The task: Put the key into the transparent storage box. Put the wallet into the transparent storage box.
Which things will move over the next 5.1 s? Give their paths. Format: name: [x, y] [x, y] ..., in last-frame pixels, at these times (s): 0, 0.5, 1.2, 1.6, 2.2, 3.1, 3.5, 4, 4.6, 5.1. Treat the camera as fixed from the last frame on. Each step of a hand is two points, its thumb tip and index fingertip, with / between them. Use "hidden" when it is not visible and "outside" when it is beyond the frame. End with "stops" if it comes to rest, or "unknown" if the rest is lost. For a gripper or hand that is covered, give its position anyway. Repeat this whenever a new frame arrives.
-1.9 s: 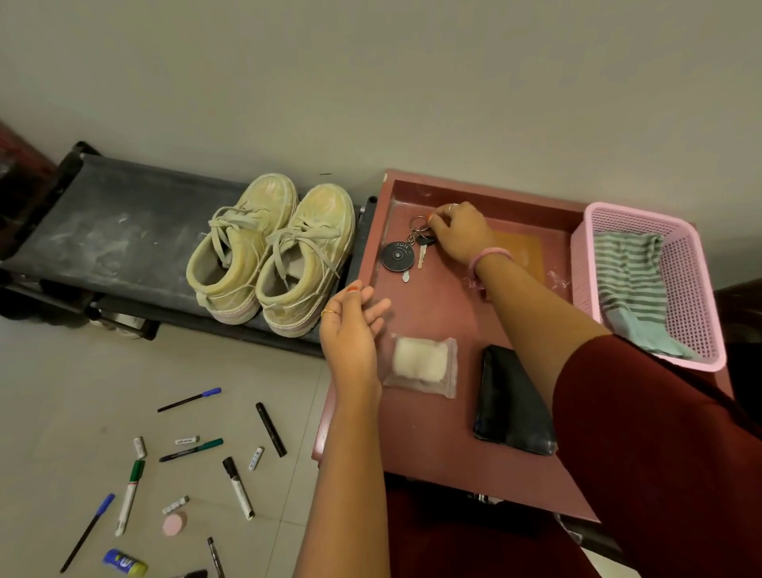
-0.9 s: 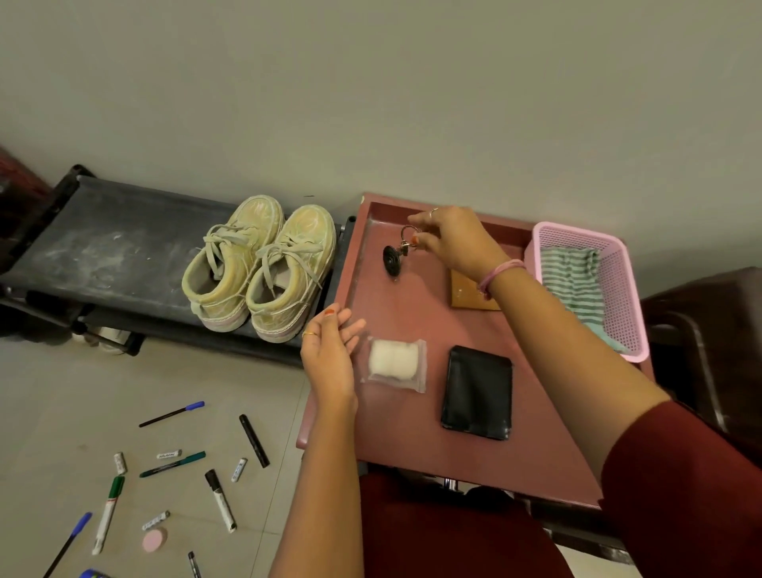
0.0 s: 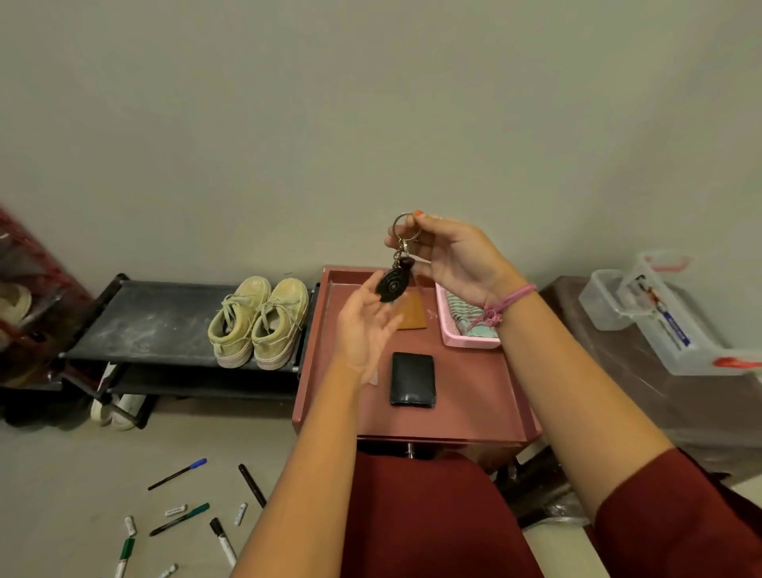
keys with round cartoon keychain: [398, 269] [483, 271] [595, 291] [648, 272] [630, 288] [604, 310] stops
left hand: [381, 292]/[391, 274] [475, 301]/[481, 288] [587, 310]/[591, 296] [635, 299]/[636, 286] [624, 330]/[614, 296] [619, 336]/[602, 299] [582, 335]/[561, 314] [556, 337]/[537, 321] [454, 323]/[443, 309] [393, 359]/[383, 351]
right hand: [413, 217]/[405, 223] [513, 205]/[501, 206] [630, 248]/[624, 235] [675, 233]/[667, 225] [650, 258]/[652, 273] [656, 281]/[646, 289] [611, 303]/[636, 298] [611, 304]/[629, 306] [539, 309]/[540, 304] [428, 320]/[426, 317]

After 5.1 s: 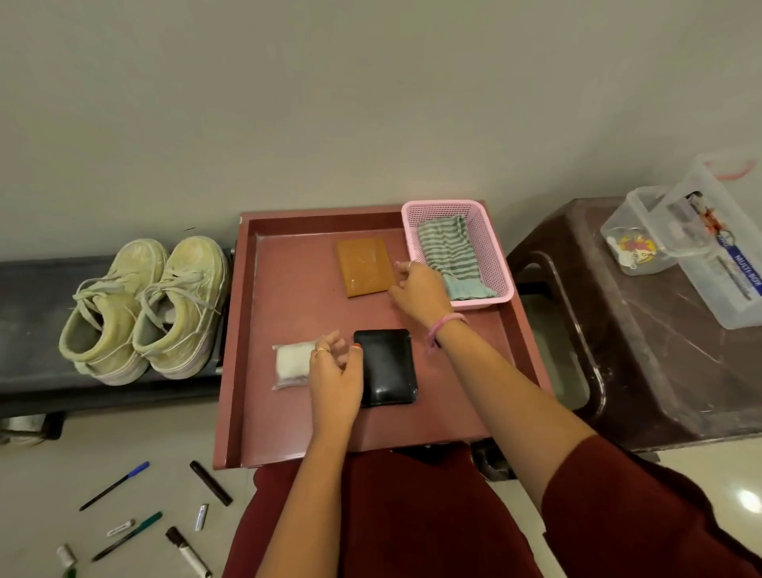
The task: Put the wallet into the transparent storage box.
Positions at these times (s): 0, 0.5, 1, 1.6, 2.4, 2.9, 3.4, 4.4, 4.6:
black wallet: [385, 367] [385, 364] [396, 359] [412, 352] [683, 333] outside outside outside outside
tan brown wallet: [364, 266] [361, 266] [374, 254] [492, 335] hidden hidden hidden hidden hidden
left hand: [354, 349]/[340, 335] [399, 367]/[350, 345] [408, 366]/[376, 351] [381, 337]/[401, 330] [648, 295]/[601, 254] outside outside outside/[743, 271] [638, 353]/[615, 312]
right hand: [399, 284]/[396, 278] [355, 279]/[393, 268] [388, 268]/[395, 263] [527, 357]/[525, 330] outside outside outside outside outside

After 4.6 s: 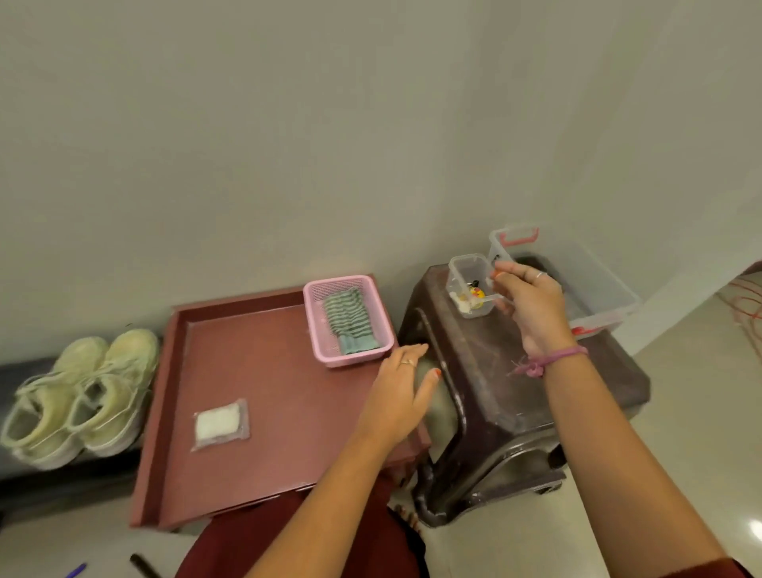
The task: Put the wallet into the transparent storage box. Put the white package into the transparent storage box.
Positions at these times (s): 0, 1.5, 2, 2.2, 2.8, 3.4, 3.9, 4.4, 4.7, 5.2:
white package in clear wrap: [219, 423] [219, 420] [251, 399] [313, 386] [547, 321] [586, 287] [574, 300] [561, 313] stops
left hand: [429, 372]/[421, 346] [197, 429]/[205, 426] [243, 409]/[246, 405] [309, 393]/[311, 391] [536, 328]/[526, 322] [579, 309]/[555, 273] [572, 317]/[543, 285] [572, 318]/[541, 286] [570, 317]/[541, 285] [518, 306]/[504, 289]
right hand: [492, 279]/[489, 269] [232, 413]/[232, 413] [288, 386]/[288, 380] [344, 389]/[343, 381] [568, 337]/[575, 314] [604, 299]/[593, 282] [586, 300]/[573, 294] [576, 317]/[578, 311] [579, 301]/[578, 293] [581, 265]/[575, 259]

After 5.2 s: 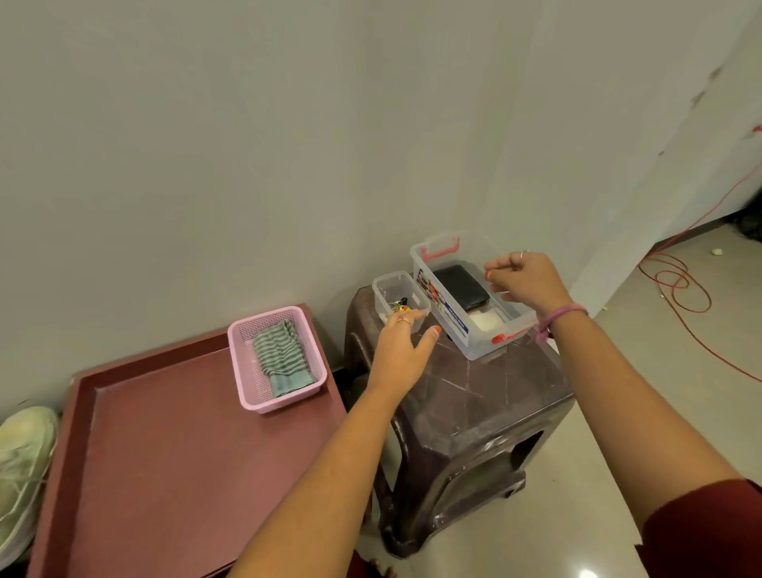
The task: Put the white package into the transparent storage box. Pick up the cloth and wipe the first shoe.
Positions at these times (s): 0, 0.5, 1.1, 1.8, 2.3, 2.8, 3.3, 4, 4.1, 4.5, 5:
green striped cloth: [282, 358] [282, 358] [282, 358] [276, 356] [279, 351] [255, 383] [179, 480] [159, 484] [159, 484] [157, 483] [108, 535]
left hand: [431, 326]/[419, 309] [240, 410]/[244, 398] [130, 505]/[136, 494] [137, 477]/[145, 471] [137, 481]/[146, 472] [150, 482]/[153, 464] [167, 499]/[147, 457] [148, 503]/[125, 462] [148, 502]/[125, 461] [148, 504]/[122, 459] outside/[62, 500]
right hand: [487, 275]/[481, 270] [344, 343]/[340, 333] [289, 378]/[298, 367] [270, 367]/[285, 360] [260, 355]/[272, 348] [229, 390]/[228, 381] [227, 415]/[234, 411] [275, 400]/[284, 397] [276, 400]/[284, 396] [238, 417]/[241, 397] [97, 498]/[54, 523]

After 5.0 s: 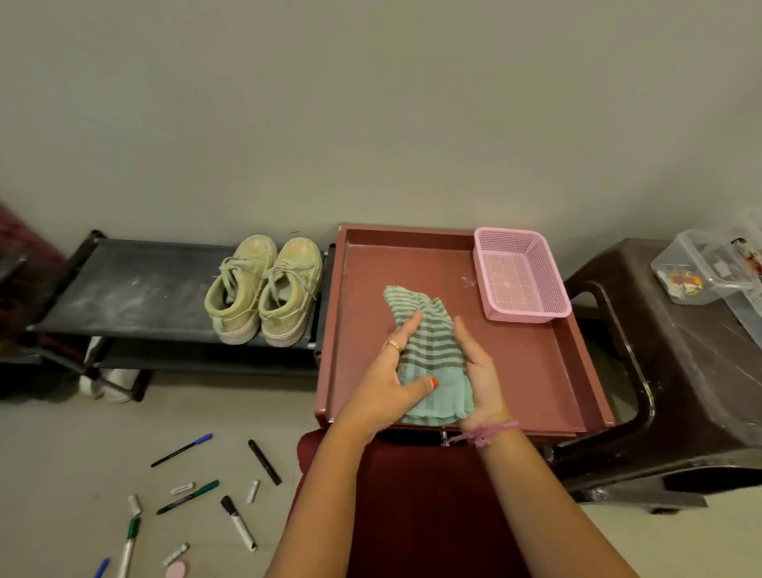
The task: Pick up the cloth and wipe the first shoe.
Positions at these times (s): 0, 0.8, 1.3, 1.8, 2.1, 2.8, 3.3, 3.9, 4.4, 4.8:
green striped cloth: [430, 355] [431, 377] [439, 377] [473, 392] [512, 418] [548, 452] [543, 408] [475, 366] [459, 377] [473, 359]
pale yellow sneaker: [289, 291] [289, 291] [289, 291] [294, 295] [343, 316] [464, 410] [477, 390] [451, 395] [464, 369] [455, 398]
left hand: [431, 381]/[422, 310] [259, 367]/[265, 302] [265, 348]/[273, 312] [279, 360]/[282, 299] [321, 381]/[329, 293] [456, 477]/[471, 365] [491, 452]/[464, 326] [498, 413]/[497, 350] [458, 408]/[460, 357] [481, 443]/[465, 359]
right hand: [446, 321]/[402, 326] [445, 357]/[421, 354] [462, 360]/[433, 358] [489, 369]/[459, 373] [539, 402]/[480, 372] [543, 424]/[518, 403] [537, 389]/[513, 371] [476, 421]/[479, 362] [459, 434]/[460, 374] [476, 392]/[486, 343]

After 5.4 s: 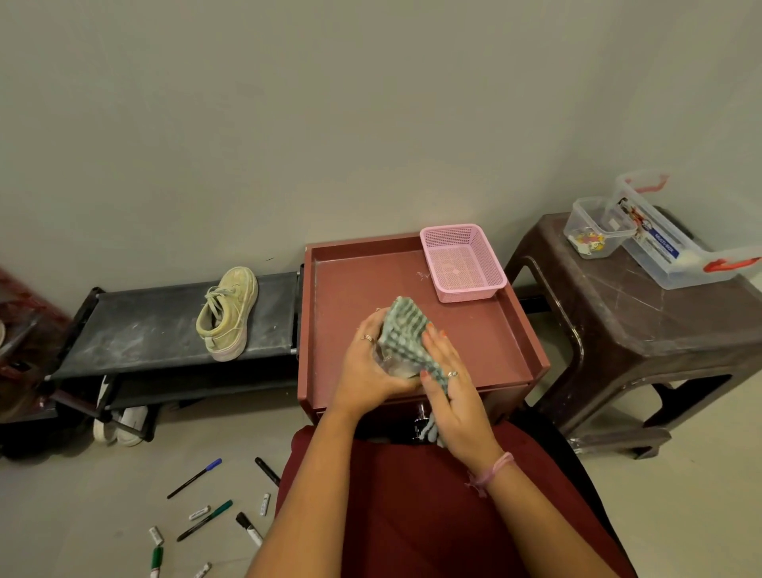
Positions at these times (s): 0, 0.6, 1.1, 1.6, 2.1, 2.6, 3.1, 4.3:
green striped cloth: [408, 338] [387, 331] [378, 357] [380, 318] [389, 323] [374, 343] [373, 340] [355, 347]
pale yellow sneaker: [394, 355] [390, 357] [397, 325] [395, 326] [391, 326] [388, 326] [379, 324] [354, 329]
left hand: [425, 377]/[398, 316] [411, 372]/[396, 328] [380, 363]/[376, 333] [400, 346]/[402, 322] [409, 352]/[404, 322] [406, 375]/[384, 333] [404, 376]/[373, 325] [383, 385]/[351, 325]
right hand: [424, 365]/[422, 334] [403, 362]/[405, 320] [392, 402]/[391, 355] [384, 350]/[392, 305] [400, 358]/[404, 319] [383, 369]/[381, 327] [382, 373]/[381, 327] [363, 381]/[359, 337]

